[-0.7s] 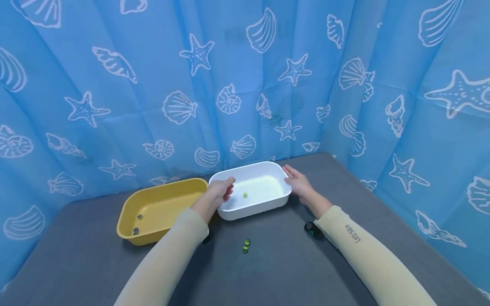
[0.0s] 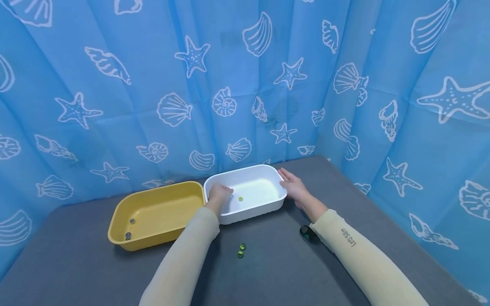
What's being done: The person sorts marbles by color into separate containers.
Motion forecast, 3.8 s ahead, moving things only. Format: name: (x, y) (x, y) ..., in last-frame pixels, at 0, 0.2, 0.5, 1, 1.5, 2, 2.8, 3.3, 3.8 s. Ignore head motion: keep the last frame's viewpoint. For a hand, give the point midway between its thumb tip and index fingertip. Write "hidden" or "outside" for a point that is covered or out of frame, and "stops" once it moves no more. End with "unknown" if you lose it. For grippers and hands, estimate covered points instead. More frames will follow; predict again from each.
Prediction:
green glass marble: hidden hidden (231, 196) (223, 199) (215, 202) stops
left hand: (235, 193) (235, 195) (232, 193) (231, 194) (231, 182) (225, 184) (239, 248) (243, 252) (245, 253)

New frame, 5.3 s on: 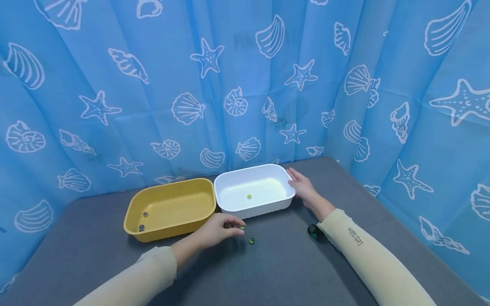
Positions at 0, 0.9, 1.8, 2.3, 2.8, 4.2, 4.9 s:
green glass marble: (242, 228) (240, 199) (242, 185) hidden hidden (259, 183) (259, 183)
left hand: (250, 230) (247, 201) (249, 184) (248, 187) (248, 196) (247, 218) (253, 238)

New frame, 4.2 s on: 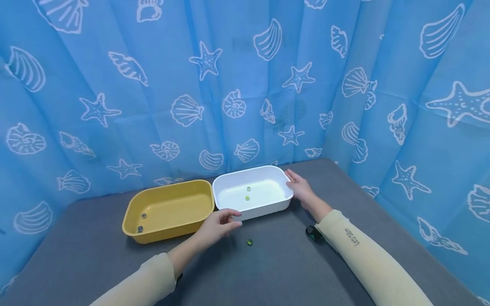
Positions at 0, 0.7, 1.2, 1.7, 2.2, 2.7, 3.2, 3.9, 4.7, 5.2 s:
green glass marble: (250, 241) (250, 241) (250, 241) (249, 241) (249, 240) (247, 239) (242, 234) (238, 190) hidden hidden
left hand: (246, 219) (251, 239) (255, 241) (257, 242) (257, 243) (255, 241) (250, 234) (246, 189) (243, 186) (242, 197)

